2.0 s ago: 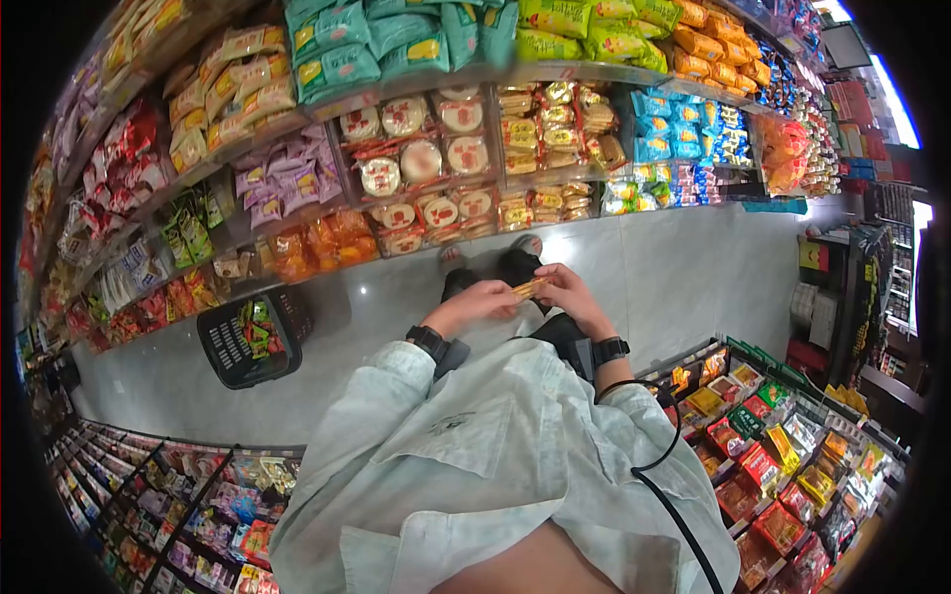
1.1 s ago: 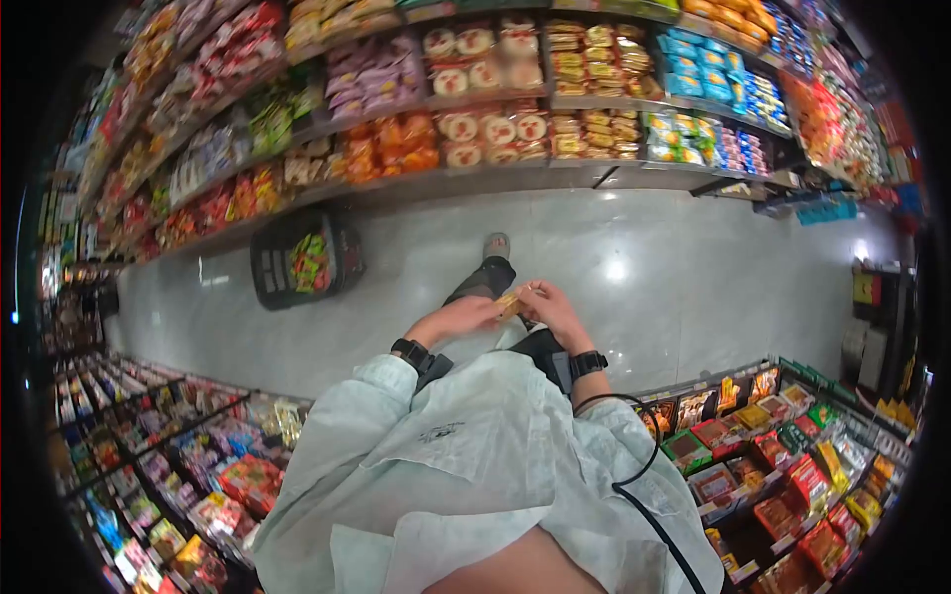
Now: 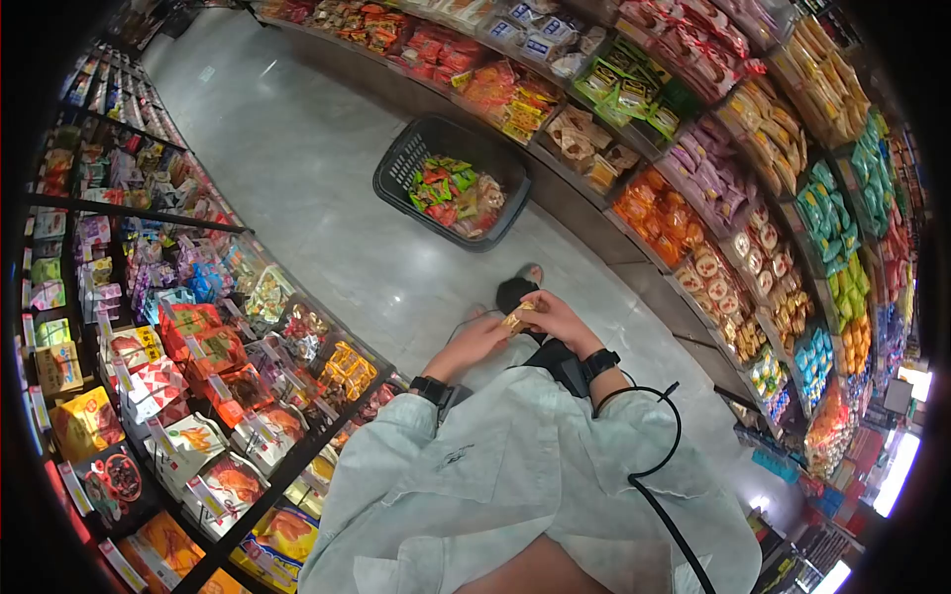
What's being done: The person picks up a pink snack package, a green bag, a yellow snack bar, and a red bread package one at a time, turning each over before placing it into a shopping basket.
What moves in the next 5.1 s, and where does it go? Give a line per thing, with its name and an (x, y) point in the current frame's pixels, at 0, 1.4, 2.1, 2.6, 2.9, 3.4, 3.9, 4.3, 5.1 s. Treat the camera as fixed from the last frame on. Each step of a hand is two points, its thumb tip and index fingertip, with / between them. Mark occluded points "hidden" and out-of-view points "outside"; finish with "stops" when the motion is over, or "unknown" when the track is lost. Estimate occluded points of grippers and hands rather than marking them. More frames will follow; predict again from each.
pink snack package: hidden hidden hidden hidden hidden hidden hidden (742, 194) (713, 339)
left hand: (507, 329)/(508, 335) (457, 239)/(462, 243) (385, 307)/(388, 314) (585, 294)/(579, 302) (650, 290)/(646, 298) (748, 203)/(742, 209) (735, 191)/(730, 192) (753, 202)/(749, 207) (707, 330)/(698, 337)
right hand: (519, 313)/(522, 306) (483, 236)/(485, 250) (558, 313)/(551, 317) (639, 329)/(633, 325) (670, 326)/(665, 322) (732, 316)/(727, 314) (747, 304)/(743, 302) (752, 296)/(746, 296) (727, 335)/(723, 337)

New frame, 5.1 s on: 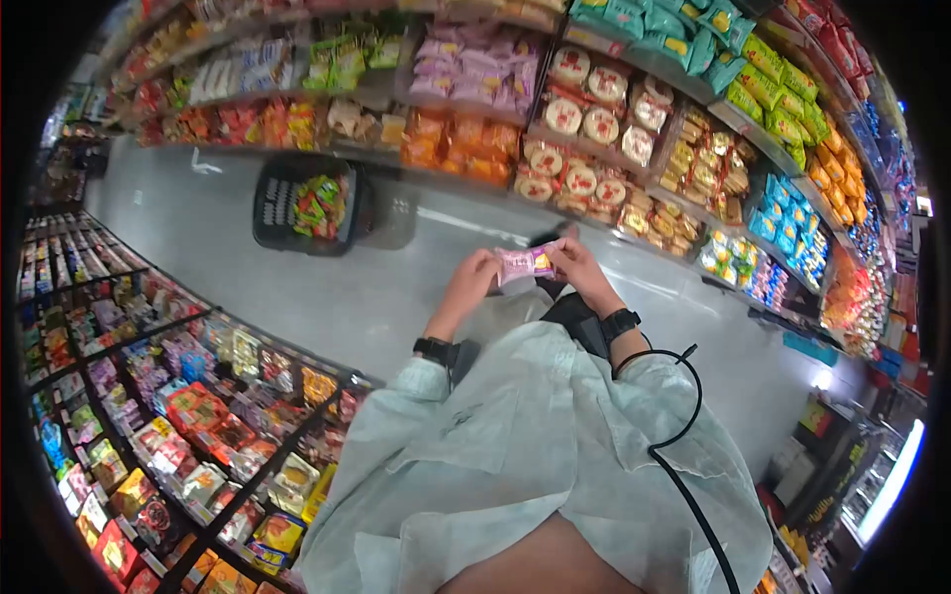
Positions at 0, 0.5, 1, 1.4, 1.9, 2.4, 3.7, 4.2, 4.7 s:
pink snack package: (523, 263) (528, 291) (504, 325) (477, 362) (453, 350) (433, 357) (327, 207) stops
left hand: (500, 257)/(498, 269) (496, 319)/(489, 317) (534, 380)/(527, 363) (505, 416)/(501, 408) (394, 431)/(392, 414) (332, 433)/(336, 429) (218, 257)/(223, 250) (239, 257)/(242, 256) (263, 241)/(267, 241)
right hand: (547, 249)/(546, 252) (527, 319)/(525, 313) (538, 394)/(540, 376) (516, 434)/(515, 405) (415, 436)/(413, 416) (351, 444)/(352, 433) (239, 246)/(247, 241) (264, 276)/(265, 274) (299, 293)/(300, 291)

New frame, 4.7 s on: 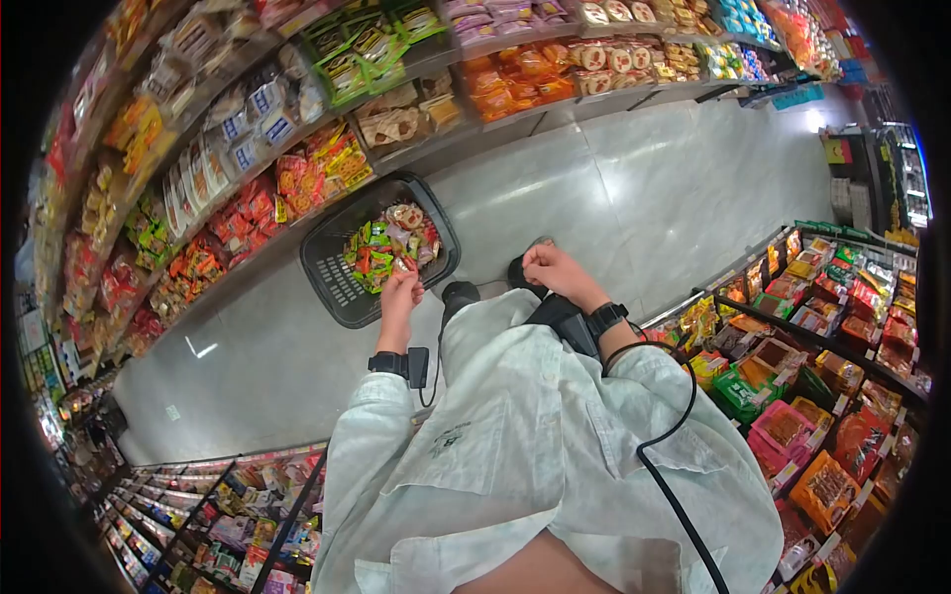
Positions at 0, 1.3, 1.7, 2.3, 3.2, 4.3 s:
pink snack package: hidden (475, 71) (484, 71) (508, 137) (538, 240) (423, 286)
left hand: (413, 275)/(415, 274) (554, 4)/(535, 2) (558, 1)/(541, 4) (630, 51)/(622, 54) (653, 193)/(637, 193) (400, 345)/(399, 341)
right hand: (526, 272)/(524, 269) (671, 129)/(672, 127) (679, 95)/(679, 93) (675, 68)/(669, 71) (619, 161)/(610, 177) (380, 292)/(396, 292)

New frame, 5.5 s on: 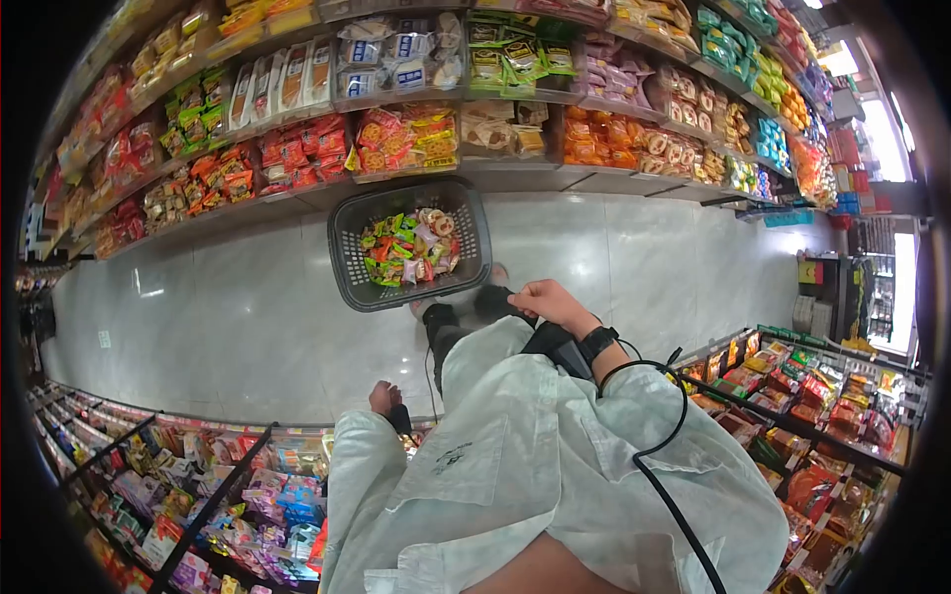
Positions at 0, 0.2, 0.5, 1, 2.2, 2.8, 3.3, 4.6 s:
pink snack package: hidden hidden hidden hidden (525, 122) (575, 219) (556, 268) (477, 301)
left hand: (384, 379)/(390, 380) (399, 379)/(403, 380) (442, 348)/(440, 348) (531, 306)/(528, 308) (612, 78)/(611, 60) (694, 173)/(684, 160) (681, 226)/(670, 234) (534, 316)/(532, 323)
right hand: (513, 298)/(523, 310) (534, 306)/(544, 315) (594, 310)/(599, 319) (655, 291)/(653, 301) (693, 209)/(692, 215) (702, 166)/(686, 157) (692, 211)/(680, 213) (532, 282)/(524, 273)

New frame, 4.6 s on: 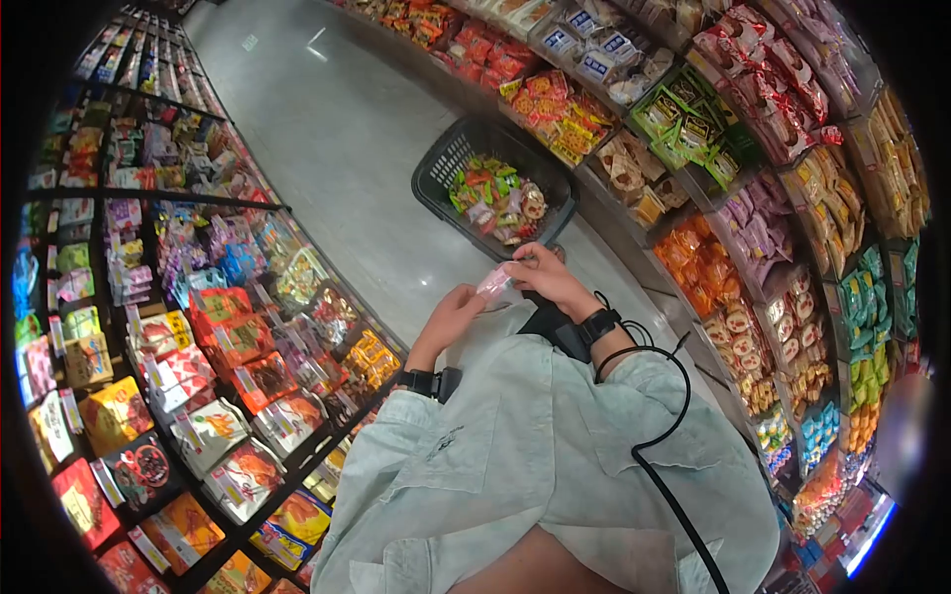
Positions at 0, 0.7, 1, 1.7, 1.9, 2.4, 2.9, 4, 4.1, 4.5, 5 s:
pink snack package: (495, 281) (501, 214) (516, 187) (516, 187) (516, 187) (516, 187) hidden hidden hidden hidden hidden
pink snack package: hidden hidden hidden hidden hidden hidden hidden (701, 209) (700, 213) (706, 307) (684, 351)
left hand: (484, 294)/(482, 303) (496, 191)/(501, 204) (474, 182)/(480, 192) (389, 271)/(384, 285) (400, 257)/(394, 268) (473, 252)/(465, 257) (532, 292)/(526, 295) (750, 247)/(762, 235) (751, 249)/(761, 235) (771, 317)/(779, 305) (741, 395)/(752, 374)
right hand: (507, 266)/(513, 259) (535, 162)/(537, 164) (531, 157)/(526, 161) (525, 272)/(519, 272) (520, 287)/(517, 287) (599, 359)/(596, 355) (652, 394)/(648, 392) (735, 405)/(732, 402) (741, 398)/(738, 396) (776, 362)/(772, 355) (746, 398)/(757, 379)

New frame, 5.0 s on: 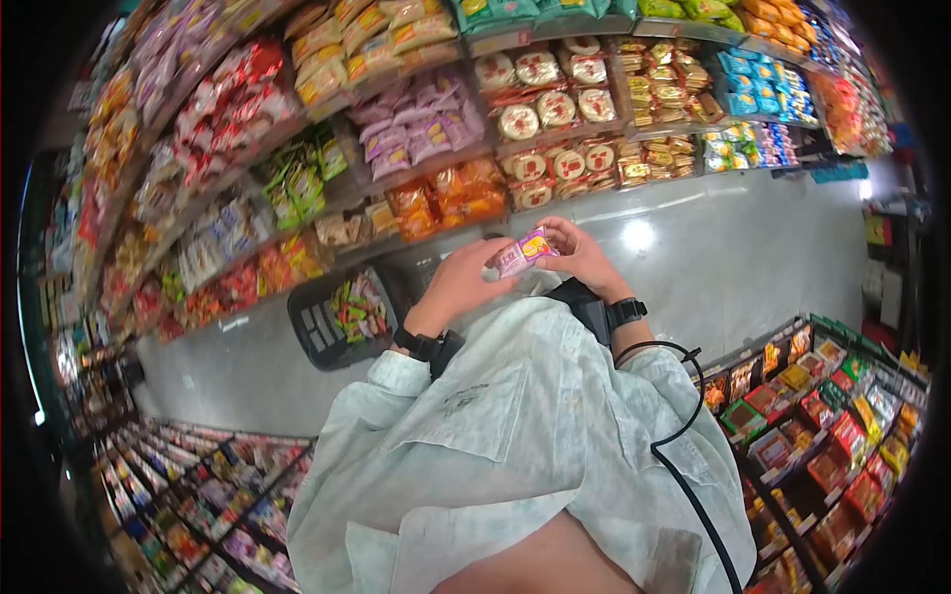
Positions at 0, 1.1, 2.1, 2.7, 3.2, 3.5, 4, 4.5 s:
pink snack package: (523, 252) (475, 352) (403, 384) (374, 339) (364, 328) (364, 328) (364, 328) hidden
left hand: (514, 282)/(510, 243) (406, 452)/(387, 433) (324, 449)/(307, 441) (283, 412)/(272, 398) (290, 410)/(286, 396) (289, 396)/(287, 384) (354, 402)/(353, 389) (397, 379)/(396, 364)
right hand: (539, 265)/(536, 227) (411, 446)/(396, 418) (308, 438)/(300, 431) (269, 399)/(266, 379) (293, 405)/(301, 394) (320, 407)/(326, 398) (381, 398)/(383, 389) (451, 379)/(448, 370)

